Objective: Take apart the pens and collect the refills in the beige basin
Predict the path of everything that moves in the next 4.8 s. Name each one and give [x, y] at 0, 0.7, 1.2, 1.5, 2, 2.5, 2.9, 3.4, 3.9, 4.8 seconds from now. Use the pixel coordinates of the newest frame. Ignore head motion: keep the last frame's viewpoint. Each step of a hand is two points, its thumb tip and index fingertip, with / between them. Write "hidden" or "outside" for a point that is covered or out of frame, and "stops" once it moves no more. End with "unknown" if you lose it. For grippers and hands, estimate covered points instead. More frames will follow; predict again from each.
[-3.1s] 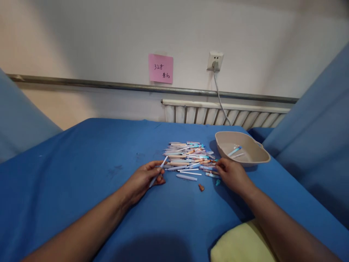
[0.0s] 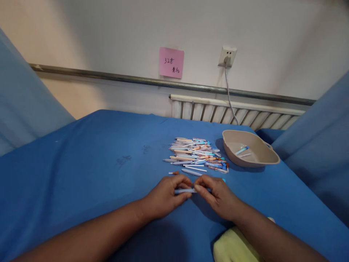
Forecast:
light blue lower pen barrel: [183, 191] [185, 181] [187, 188] [182, 188] [181, 188] [181, 183] [186, 184] [188, 187] [186, 190] [182, 184]
blue patterned upper pen barrel: [203, 190] [205, 184] [203, 188] [202, 189] [199, 191] [204, 185] [205, 180] [201, 179] [199, 187] [186, 191]
left hand: [192, 196]/[193, 191] [184, 171]/[181, 186] [189, 182]/[183, 192] [190, 191]/[185, 191] [190, 188]/[185, 187] [188, 184]/[185, 180] [188, 185]/[188, 184] [192, 191]/[190, 185] [189, 194]/[192, 194] [183, 186]/[187, 185]
right hand: [196, 190]/[198, 195] [200, 186]/[198, 186] [198, 190]/[198, 193] [197, 191]/[200, 196] [197, 192]/[200, 197] [197, 186]/[198, 189] [199, 181]/[198, 180] [202, 173]/[206, 180] [197, 193]/[196, 188] [216, 166]/[213, 166]

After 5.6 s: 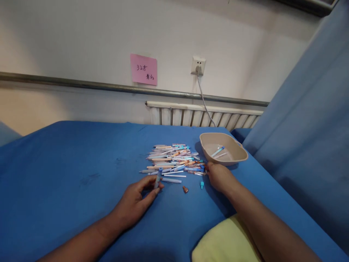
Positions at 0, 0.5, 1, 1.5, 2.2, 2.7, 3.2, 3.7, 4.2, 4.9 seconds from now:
light blue lower pen barrel: [156, 187] [155, 182] [141, 176] [138, 176] [159, 197] [157, 198] stops
blue patterned upper pen barrel: [159, 175] [156, 168] [140, 157] [143, 165] [172, 190] [172, 191] stops
brown pen topper: hidden hidden hidden hidden [189, 180] [186, 184] [185, 187] [181, 190] stops
left hand: [161, 189]/[163, 184] [159, 186]/[160, 180] [148, 174]/[147, 169] [145, 177]/[147, 176] [165, 196]/[166, 206] [164, 197]/[166, 205] [165, 197]/[166, 206] [164, 200]/[166, 206] stops
right hand: [209, 172]/[208, 172] [207, 169]/[206, 166] [205, 172]/[208, 170] [207, 175]/[209, 175] [188, 181]/[186, 182] [186, 187]/[181, 184] [187, 190]/[180, 186] [185, 194]/[177, 190] [186, 194]/[175, 187] [183, 191]/[176, 190]

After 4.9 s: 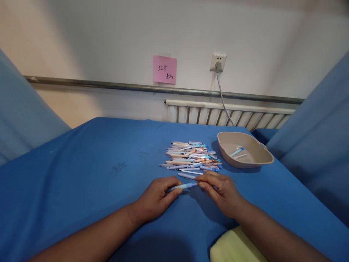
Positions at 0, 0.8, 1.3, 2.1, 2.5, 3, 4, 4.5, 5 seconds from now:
light blue lower pen barrel: [174, 188] [175, 189] [180, 192] [181, 193] [180, 196] [180, 193] [174, 192] [173, 187] [178, 188]
blue patterned upper pen barrel: [189, 186] [190, 186] [190, 187] [191, 187] [192, 191] [190, 188] [183, 184] [180, 180] [188, 183]
brown pen topper: [199, 183] [201, 182] [200, 181] [201, 180] [202, 186] [202, 181] [196, 190] [201, 177] [197, 179]
small white pen plunger: hidden hidden hidden hidden hidden hidden [190, 191] [188, 184] hidden
left hand: [182, 190]/[183, 195] [184, 190]/[184, 195] [186, 193]/[189, 197] [188, 193]/[188, 197] [188, 196]/[189, 199] [188, 194]/[188, 198] [190, 192]/[185, 201] [189, 185]/[185, 190] [190, 188]/[193, 190]
right hand: [201, 184]/[194, 182] [205, 178]/[198, 180] [203, 181]/[201, 185] [206, 181]/[201, 177] [202, 181]/[203, 189] [207, 182]/[201, 180] [195, 191]/[195, 189] [202, 177]/[199, 175] [201, 179]/[196, 175]

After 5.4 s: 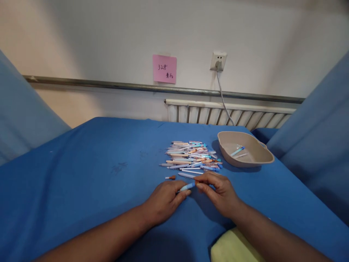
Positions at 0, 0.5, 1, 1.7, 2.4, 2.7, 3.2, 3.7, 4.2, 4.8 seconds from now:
light blue lower pen barrel: [179, 191] [178, 192] [179, 194] [178, 193] [180, 183] [175, 179] [176, 189] [180, 189] [185, 194] [183, 195]
blue patterned upper pen barrel: [188, 186] [188, 187] [189, 189] [187, 189] [188, 178] [182, 173] [181, 174] [186, 178] [192, 188] [191, 188]
brown pen topper: [197, 183] [198, 184] [198, 186] [197, 185] [203, 176] hidden hidden hidden hidden hidden
small white pen plunger: hidden hidden hidden hidden [188, 185] [188, 180] [192, 182] [197, 183] stops
left hand: [191, 192]/[190, 199] [191, 192]/[188, 200] [191, 195]/[191, 202] [190, 195]/[192, 198] [186, 186]/[188, 183] [186, 181]/[184, 183] [192, 182]/[187, 187] [193, 185]/[192, 192] [195, 194]/[195, 204] [193, 195]/[190, 207]
right hand: [199, 185]/[194, 183] [203, 181]/[196, 180] [202, 184]/[199, 187] [200, 187]/[197, 187] [204, 172]/[204, 173] [199, 177]/[202, 179] [194, 186]/[192, 184] [198, 179]/[198, 185] [202, 179]/[200, 183] [200, 184]/[196, 186]

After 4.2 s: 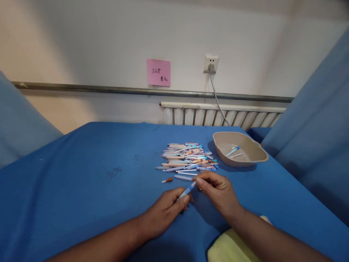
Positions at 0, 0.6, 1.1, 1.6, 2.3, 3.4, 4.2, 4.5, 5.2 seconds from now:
light blue lower pen barrel: [181, 197] [178, 199] [178, 198] hidden hidden hidden hidden hidden [173, 197]
blue patterned upper pen barrel: [188, 191] [187, 191] [187, 192] [189, 193] [184, 185] [185, 188] [186, 191] [189, 191] [183, 177]
brown pen topper: hidden hidden hidden hidden [203, 184] [198, 181] [192, 188] [195, 188] [191, 165]
left hand: [191, 197]/[191, 207] [189, 198]/[186, 211] [187, 198]/[183, 211] [187, 198]/[183, 212] [183, 186]/[186, 197] [185, 190]/[186, 200] [186, 195]/[181, 210] [187, 194]/[185, 209] [187, 178]/[187, 186]
right hand: [197, 181]/[195, 185] [195, 186]/[192, 188] [195, 189]/[194, 193] [195, 189]/[200, 198] [205, 191]/[201, 178] [200, 174]/[194, 181] [195, 182]/[190, 188] [199, 179]/[186, 186] [202, 166]/[195, 175]

